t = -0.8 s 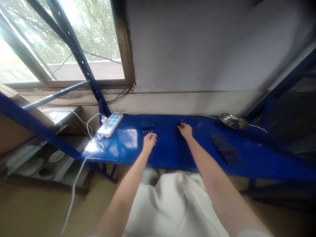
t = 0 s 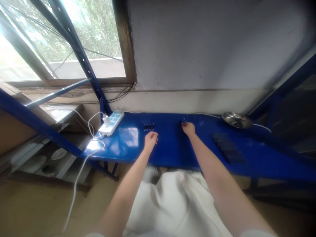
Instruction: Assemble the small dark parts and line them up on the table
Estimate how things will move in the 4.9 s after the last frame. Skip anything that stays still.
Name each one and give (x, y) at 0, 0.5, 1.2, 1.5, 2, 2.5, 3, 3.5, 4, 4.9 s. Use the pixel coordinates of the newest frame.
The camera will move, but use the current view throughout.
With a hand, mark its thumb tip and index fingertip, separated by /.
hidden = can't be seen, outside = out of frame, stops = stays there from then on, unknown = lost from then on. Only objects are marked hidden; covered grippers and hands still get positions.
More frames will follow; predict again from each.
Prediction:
small dark cylindrical part: (154, 126) (154, 126) (154, 126) (154, 126) (153, 125) (166, 125) (165, 135) (164, 136) (161, 134) (163, 136)
left hand: (157, 134)/(158, 136) (157, 134)/(158, 136) (158, 128)/(159, 130) (158, 114)/(158, 111) (154, 125)/(154, 124) (167, 125)/(168, 124) (164, 134)/(164, 134) (160, 132)/(160, 135) (156, 131)/(157, 133) (162, 135)/(164, 135)
right hand: (183, 127)/(182, 126) (182, 127)/(182, 126) (177, 131)/(176, 128) (175, 131)/(174, 128) (175, 132)/(173, 129) (176, 130)/(172, 130) (171, 132)/(171, 138) (170, 133)/(167, 135) (168, 134)/(168, 136) (163, 138)/(162, 139)

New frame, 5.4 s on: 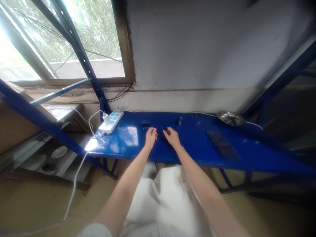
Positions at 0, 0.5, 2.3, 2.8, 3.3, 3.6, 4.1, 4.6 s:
small dark cylindrical part: (167, 132) (179, 124) stops
small dark cylindrical part: (149, 125) (149, 125) (149, 125) (149, 125) (149, 125) (148, 124) (148, 123) (161, 123)
left hand: (156, 130)/(157, 131) (158, 130)/(158, 133) (158, 131)/(158, 133) (161, 133)/(161, 135) (153, 118)/(154, 114) (150, 125)/(150, 122) (149, 125)/(149, 124) (164, 125)/(165, 123)
right hand: (164, 131)/(164, 131) (178, 126)/(178, 127) (180, 128)/(183, 127) (175, 128)/(173, 125) (173, 130)/(171, 127) stops

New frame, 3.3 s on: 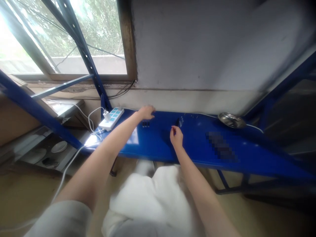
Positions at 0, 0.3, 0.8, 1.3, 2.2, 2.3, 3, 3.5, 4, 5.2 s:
small dark cylindrical part: (148, 124) (149, 122) (149, 122) (161, 122) (159, 131) (160, 131) (161, 132) (163, 134) (178, 127) (180, 126)
left hand: (154, 117)/(155, 113) (150, 123)/(151, 120) (149, 124)/(149, 123) (164, 124)/(165, 122) (158, 128)/(159, 130) (158, 128)/(159, 130) (162, 131)/(161, 130) (160, 129)/(160, 131) (160, 131)/(161, 134) (160, 132)/(160, 134)
right hand: (172, 129)/(171, 127) (172, 129)/(170, 127) (172, 129)/(170, 127) (171, 128)/(169, 127) (168, 130)/(168, 135) (169, 129)/(168, 135) (163, 132)/(161, 134) (162, 133)/(160, 134) (176, 126)/(176, 128) (179, 129)/(180, 129)

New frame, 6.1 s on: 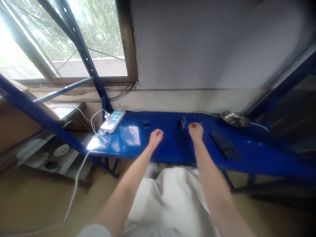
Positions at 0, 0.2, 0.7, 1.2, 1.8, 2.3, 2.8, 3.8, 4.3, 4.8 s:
small dark cylindrical part: (148, 125) (148, 125) (148, 125) (148, 125) (147, 124) (153, 119) (162, 130) (160, 131) (158, 130) (161, 133)
left hand: (162, 133)/(163, 135) (162, 133)/(163, 135) (164, 134)/(164, 136) (151, 120)/(151, 116) (147, 124)/(148, 124) (154, 119)/(155, 119) (164, 130)/(164, 128) (158, 129)/(158, 130) stops
right hand: (190, 125)/(189, 125) (182, 125)/(180, 124) (174, 130)/(171, 128) (172, 130)/(170, 128) (172, 130)/(170, 129) (172, 130)/(170, 128) (170, 130)/(168, 131) (163, 128)/(164, 130) (164, 129)/(163, 130) (162, 133)/(163, 135)

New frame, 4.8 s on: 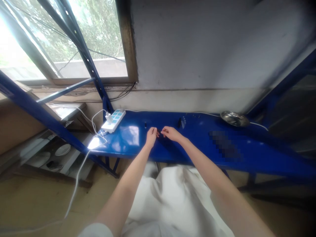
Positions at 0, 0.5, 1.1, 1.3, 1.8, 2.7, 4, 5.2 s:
small dark cylindrical part: (160, 132) (160, 130) (165, 130) (176, 129) (182, 129) stops
left hand: (157, 128)/(157, 131) (159, 129)/(159, 131) (158, 129)/(158, 131) (159, 130)/(159, 132) (158, 131)/(159, 132) (159, 131)/(159, 132) (159, 131)/(159, 132) (146, 125)/(147, 125)
right hand: (162, 132)/(163, 134) (161, 131)/(161, 132) (163, 131)/(163, 133) (172, 129)/(174, 131) (180, 129)/(180, 131) (183, 130)/(183, 131) (169, 127)/(167, 125) (167, 129)/(164, 127)

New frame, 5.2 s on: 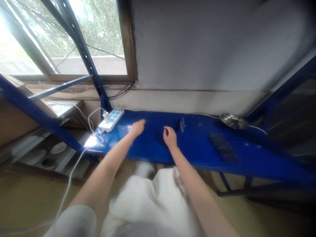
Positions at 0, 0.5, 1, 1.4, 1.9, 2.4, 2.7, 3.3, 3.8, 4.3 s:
small dark cylindrical part: (144, 124) (157, 129) (159, 131) (158, 131) (156, 131) (159, 131) (158, 131) (158, 132) (159, 132) (163, 132)
left hand: (144, 126)/(145, 125) (156, 126)/(156, 126) (157, 128)/(158, 129) (156, 128)/(157, 129) (152, 127)/(155, 128) (157, 129)/(157, 130) (156, 129)/(156, 129) (156, 131)/(157, 130) (158, 131)/(160, 131) (156, 130)/(157, 132)
right hand: (165, 130)/(162, 128) (165, 129)/(162, 129) (163, 130)/(163, 135) (164, 130)/(163, 135) (168, 129)/(166, 136) (163, 130)/(162, 131) (160, 132)/(159, 132) (159, 134)/(157, 134) (159, 133)/(158, 135) (161, 131)/(161, 131)

